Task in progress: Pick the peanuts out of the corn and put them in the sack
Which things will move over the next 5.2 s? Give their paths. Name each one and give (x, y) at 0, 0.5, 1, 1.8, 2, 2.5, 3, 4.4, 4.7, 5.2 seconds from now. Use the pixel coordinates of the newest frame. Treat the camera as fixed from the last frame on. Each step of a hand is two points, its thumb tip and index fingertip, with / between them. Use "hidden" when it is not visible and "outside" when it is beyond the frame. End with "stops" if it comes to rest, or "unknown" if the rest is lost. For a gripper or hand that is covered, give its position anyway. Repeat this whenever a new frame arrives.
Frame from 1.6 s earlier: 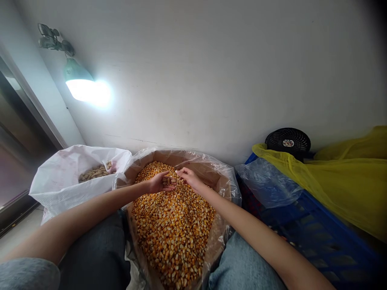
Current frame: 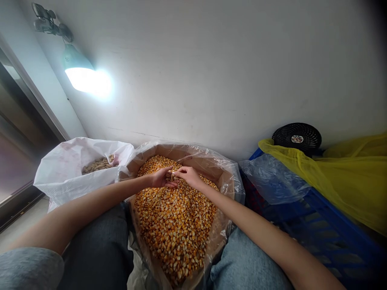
handful of peanuts in shells: hidden hidden hidden hidden hidden hidden hidden hidden (174, 177) (190, 170)
left hand: (173, 167)/(177, 176) (167, 163)/(165, 167) unknown
right hand: (174, 173)/(175, 176) (177, 169)/(174, 171) (179, 171)/(176, 175) (191, 176)/(189, 175) (187, 177)/(184, 177) (192, 174)/(188, 176) (188, 177)/(185, 178) (169, 187)/(167, 185) (171, 181)/(171, 180) (187, 161)/(187, 168)

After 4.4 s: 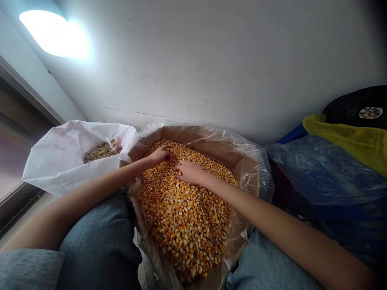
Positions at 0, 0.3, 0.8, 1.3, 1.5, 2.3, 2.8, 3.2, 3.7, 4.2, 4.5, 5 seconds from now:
handful of peanuts in shells: hidden (183, 166) (203, 157) (194, 167) (192, 167) (188, 165) (203, 159) hidden hidden hidden hidden hidden
small bunch of peanuts in shells: hidden (168, 153) (171, 158) (173, 162) (172, 161) (168, 155) hidden hidden hidden hidden hidden hidden
left hand: (171, 154)/(173, 148) (169, 152)/(172, 147) (173, 156)/(174, 151) (173, 164)/(176, 164) (178, 163)/(179, 162) (173, 146)/(171, 152) (166, 147)/(166, 146) (182, 174)/(187, 172) (160, 160)/(159, 162) (163, 150)/(162, 152) (154, 163)/(154, 165) (151, 163)/(151, 163)
right hand: (177, 177)/(175, 173) (180, 171)/(180, 170) (200, 147)/(199, 155) (191, 170)/(190, 172) (191, 165)/(191, 168) (183, 170)/(184, 168) (200, 150)/(198, 158) (192, 159)/(190, 162) (192, 159)/(190, 162) (190, 158)/(188, 161) (190, 160)/(187, 163) (187, 162)/(184, 165)

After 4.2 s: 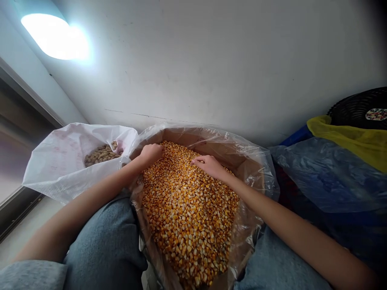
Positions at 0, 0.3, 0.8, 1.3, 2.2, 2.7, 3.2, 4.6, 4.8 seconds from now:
left hand: (165, 153)/(164, 155) (157, 166)/(157, 168) (154, 166)/(153, 166) (173, 158)/(172, 159) (156, 179)/(159, 178) (160, 157)/(153, 161) (153, 143)/(151, 150) (154, 150)/(151, 156) (155, 150)/(152, 156)
right hand: (194, 161)/(191, 164) (193, 163)/(190, 166) (190, 165)/(187, 168) (192, 161)/(189, 164) (165, 200)/(168, 201) (169, 195)/(169, 197) (156, 223)/(147, 212) (198, 176)/(195, 170) (207, 167)/(209, 163)

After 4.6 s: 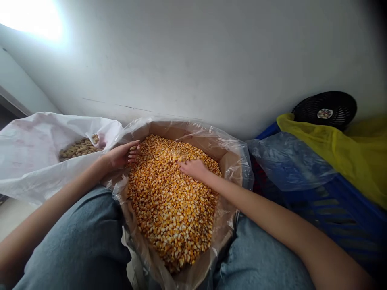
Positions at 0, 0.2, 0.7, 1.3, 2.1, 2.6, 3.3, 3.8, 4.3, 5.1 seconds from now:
handful of peanuts in shells: hidden hidden hidden hidden (213, 150) (220, 148) (228, 144) hidden hidden (210, 145)
left hand: (139, 143)/(136, 149) (140, 143)/(136, 149) (140, 144)/(136, 150) (141, 145)/(137, 151) (139, 144)/(136, 151) (139, 146)/(136, 151) (183, 142)/(186, 139) (182, 144)/(181, 143) (187, 141)/(181, 144) (187, 119)/(189, 127)
right hand: (183, 168)/(180, 163) (191, 160)/(193, 155) (199, 160)/(200, 162) (191, 171)/(196, 171) (211, 143)/(206, 152) (213, 170)/(209, 169) (227, 137)/(221, 141) (213, 160)/(211, 160) (206, 155)/(207, 158) (210, 138)/(207, 141)

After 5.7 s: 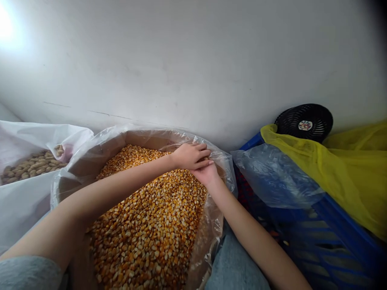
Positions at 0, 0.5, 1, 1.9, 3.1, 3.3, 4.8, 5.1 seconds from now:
left hand: (212, 164)/(206, 158) (195, 234)/(195, 223) outside (179, 186)/(185, 184) (176, 174)/(185, 167) (180, 181)/(189, 174) (181, 186)/(189, 175) outside
right hand: (201, 149)/(196, 149) (212, 150)/(206, 148) stops

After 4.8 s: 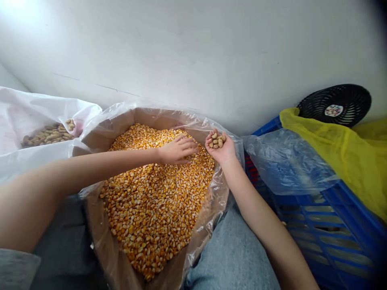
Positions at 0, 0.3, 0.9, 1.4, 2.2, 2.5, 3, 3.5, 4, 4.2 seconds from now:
handful of peanuts in shells: (217, 141) (218, 141) (214, 142) (213, 141) (214, 140) (214, 141) (198, 148) (183, 150) (193, 144) (194, 143)
left hand: (188, 164)/(197, 155) (137, 248)/(159, 245) (168, 199)/(177, 204) (195, 160)/(203, 158) (169, 187)/(178, 188) (176, 170)/(183, 164) (178, 139)/(176, 144) (174, 138)/(178, 130) (123, 180)/(146, 181) (139, 178)/(156, 190)
right hand: (222, 134)/(217, 130) (223, 134)/(218, 130) (217, 135)/(212, 131) (216, 134)/(211, 130) (218, 133)/(214, 129) (218, 134)/(214, 130) (200, 140)/(194, 138) (182, 139)/(177, 141) (195, 134)/(189, 133) (196, 134)/(190, 133)

